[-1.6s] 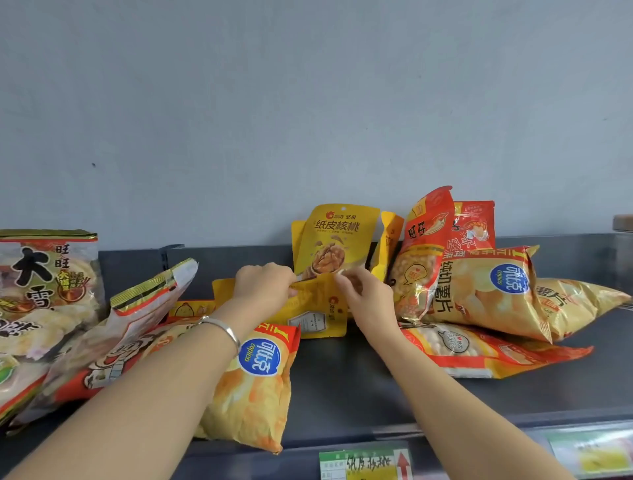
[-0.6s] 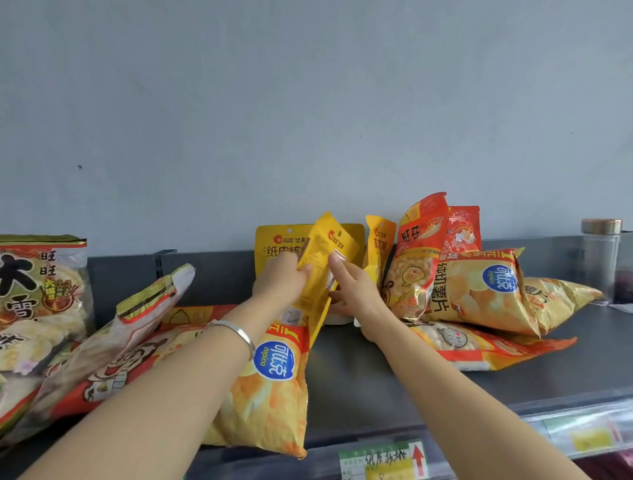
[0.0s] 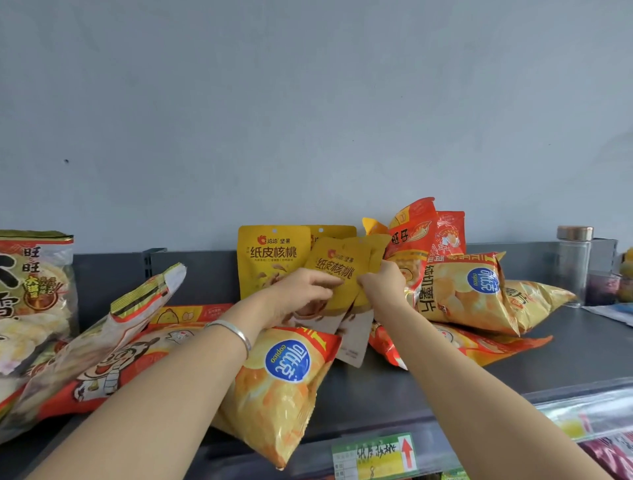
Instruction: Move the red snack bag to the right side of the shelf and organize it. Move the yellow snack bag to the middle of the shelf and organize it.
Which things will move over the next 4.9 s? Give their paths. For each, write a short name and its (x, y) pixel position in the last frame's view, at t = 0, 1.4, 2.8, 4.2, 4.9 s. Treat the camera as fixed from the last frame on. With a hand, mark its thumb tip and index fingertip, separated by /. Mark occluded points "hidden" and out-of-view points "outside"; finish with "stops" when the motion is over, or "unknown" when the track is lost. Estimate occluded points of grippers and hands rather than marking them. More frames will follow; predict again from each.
yellow paper-shell walnut pouches (pair): (338, 292) (300, 289) (302, 295) (302, 295) (324, 295)
yellow paper-shell walnut pouch: (272, 262) (272, 262) (297, 224) (294, 223) (276, 279)
left hand: (331, 294)/(344, 279) (283, 280)/(262, 254) (288, 224)/(285, 226) (247, 198)/(276, 216) (288, 224)/(278, 212)
right hand: (365, 280)/(361, 275) (319, 275)/(343, 250) (320, 224)/(323, 224) (287, 213)/(293, 225) (309, 238)/(311, 234)

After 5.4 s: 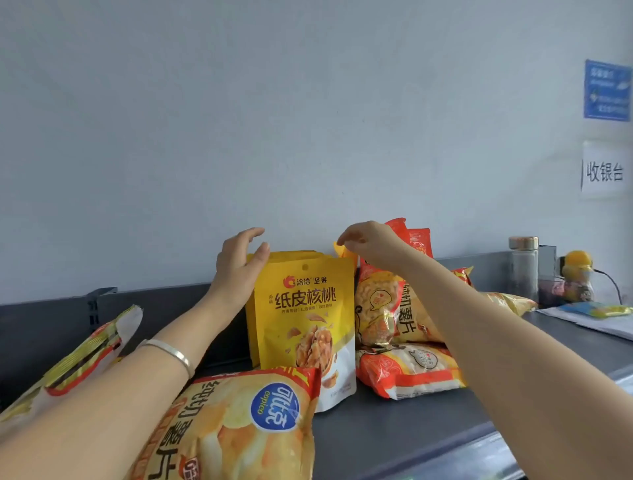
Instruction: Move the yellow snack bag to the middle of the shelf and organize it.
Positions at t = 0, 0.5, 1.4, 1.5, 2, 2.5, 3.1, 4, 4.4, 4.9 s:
yellow paper-shell walnut pouches (pair): (307, 332) (310, 333) (315, 336) (316, 338) (266, 318) stops
yellow herbal walnut pouch: (345, 252) (345, 252) (407, 206) (427, 209) (400, 329) (352, 355) (340, 350) (327, 360) (334, 345) (334, 345)
yellow Copico chip bag: (237, 431) (237, 431) (237, 431) (237, 431) (237, 431) (237, 437) (217, 450) (230, 433) (215, 435) (215, 435)
clear rice cracker bag: (69, 376) (69, 376) (69, 376) (69, 376) (69, 376) (69, 376) (69, 376) (69, 376) (69, 376) (77, 366)
left hand: (267, 240)/(264, 226) (328, 272)/(328, 241) (329, 280)/(324, 239) (328, 283)/(323, 240) (330, 307)/(321, 299) (279, 439)/(283, 377) (283, 462)/(268, 419) (263, 367)/(253, 342) (192, 368)/(199, 369) (10, 398)/(37, 349)
right hand: (350, 240)/(338, 242) (371, 246)/(346, 224) (419, 155)/(396, 139) (439, 154)/(414, 139) (375, 243)/(356, 244) (348, 265)/(327, 266) (344, 269)/(327, 267) (291, 280)/(281, 251) (210, 347)/(203, 346) (133, 385)/(143, 357)

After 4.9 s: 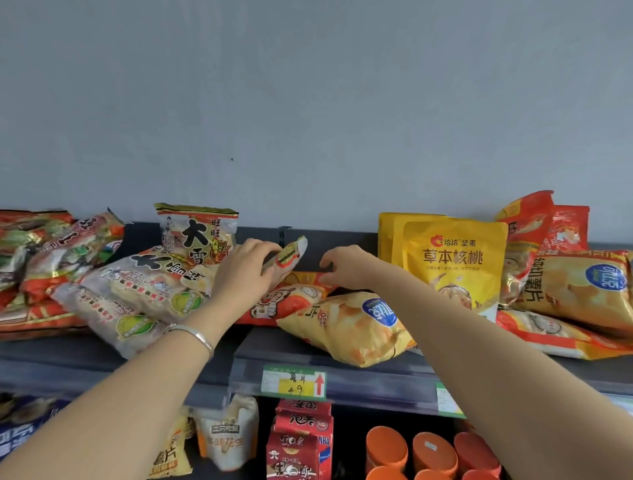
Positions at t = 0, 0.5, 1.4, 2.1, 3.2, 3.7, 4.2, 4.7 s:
yellow Copico chip bag: (351, 327) (351, 327) (351, 327) (351, 327) (351, 327) (363, 335) (327, 296) (314, 259)
clear rice cracker bag: (277, 267) (261, 295) (229, 280) (201, 252) stops
red Wangzai snack bag: (282, 300) (282, 300) (282, 300) (281, 304) (261, 260) (246, 259) stops
left hand: (270, 263)/(278, 244) (266, 297)/(278, 261) (223, 239)/(230, 229) (295, 286)/(288, 284) (271, 251)/(258, 232) (311, 287)/(320, 275) (294, 258)/(305, 268) (293, 243)/(295, 242)
right hand: (318, 275)/(320, 264) (254, 251)/(277, 248) (242, 234)/(249, 241) (292, 285)/(319, 284) (317, 283)/(332, 278) (340, 299)/(348, 287) (317, 239)/(319, 236) (311, 201)/(314, 198)

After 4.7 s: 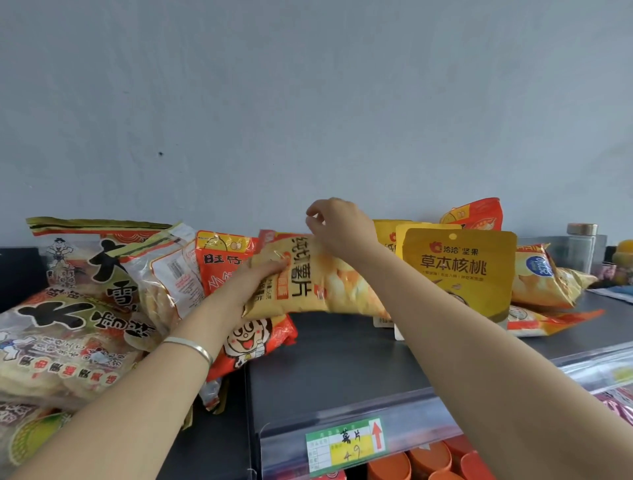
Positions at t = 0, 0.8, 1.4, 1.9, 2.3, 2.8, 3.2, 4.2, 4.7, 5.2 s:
yellow Copico chip bag: (316, 279) (293, 246) (282, 258) (307, 251) (334, 254) (321, 261) (303, 278) (309, 278) stops
red Wangzai snack bag: (240, 302) (240, 302) (240, 302) (240, 302) (240, 302) (241, 297) (235, 298) (224, 291) (245, 218) (505, 152)
left hand: (296, 263)/(279, 260) (293, 263)/(286, 253) (276, 240)/(260, 244) (305, 249)/(290, 246) (310, 279)/(294, 242) (277, 309)/(279, 264) (275, 306)/(279, 263) (226, 300)/(187, 272) (260, 253)/(196, 212) (469, 182)/(386, 147)
right hand: (313, 211)/(308, 206) (307, 233)/(347, 227) (302, 252)/(321, 246) (303, 245)/(333, 240) (327, 259)/(366, 227) (324, 269)/(341, 226) (309, 291)/(325, 252) (245, 307)/(248, 280) (266, 249)/(276, 220) (468, 163)/(481, 131)

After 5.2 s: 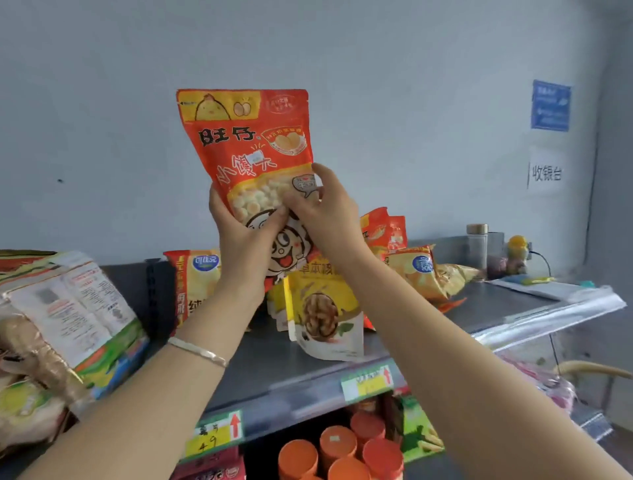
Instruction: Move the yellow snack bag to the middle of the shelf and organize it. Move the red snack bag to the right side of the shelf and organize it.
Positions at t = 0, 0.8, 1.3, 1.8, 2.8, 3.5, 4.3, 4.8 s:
red Wangzai snack bag: (257, 183) (500, 255) (510, 284) (519, 288) stops
yellow Copico chip bag: (417, 274) (414, 273) (409, 273) (408, 274) (451, 259) (474, 268) (411, 255) (423, 251)
yellow Copico chip bag: (455, 278) (455, 278) (455, 278) (455, 278) (455, 278) hidden hidden (455, 260)
left hand: (287, 201)/(225, 174) (448, 271)/(438, 254) (478, 278)/(477, 262) (438, 270)/(438, 261) (412, 262)/(401, 256) (489, 260)/(470, 243) (421, 246)/(389, 234) (436, 244)/(400, 230)
right hand: (284, 186)/(305, 159) (487, 263)/(493, 264) (513, 275)/(516, 281) (446, 257)/(443, 250) (468, 233)/(489, 222) (484, 237)/(476, 217) unknown

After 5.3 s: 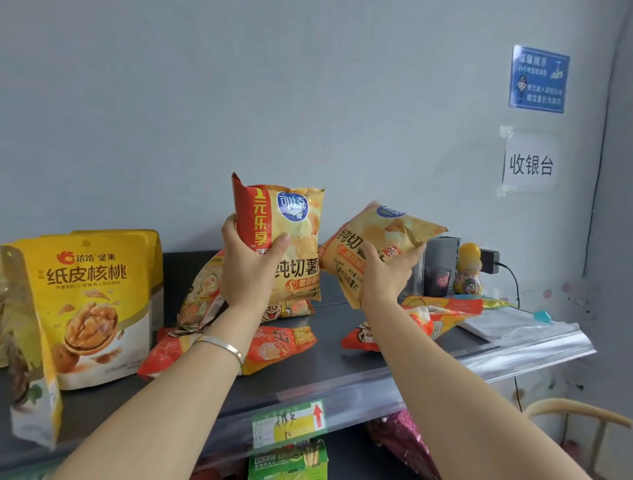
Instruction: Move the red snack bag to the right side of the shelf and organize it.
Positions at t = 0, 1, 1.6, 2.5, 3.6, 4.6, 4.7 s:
yellow herbal walnut pouch: (30, 346) (30, 346) (30, 346) (30, 346) (30, 346) (49, 330) (53, 329)
yellow Copico chip bag: (280, 242) outside outside outside outside outside outside
yellow Copico chip bag: (378, 252) (62, 170) outside outside outside stops
left hand: (288, 230)/(243, 215) outside outside outside outside (37, 337)/(22, 302) (41, 341)/(19, 306)
right hand: (367, 243)/(422, 243) (1, 174)/(155, 179) outside outside outside (90, 351)/(93, 344) (105, 348)/(104, 340)

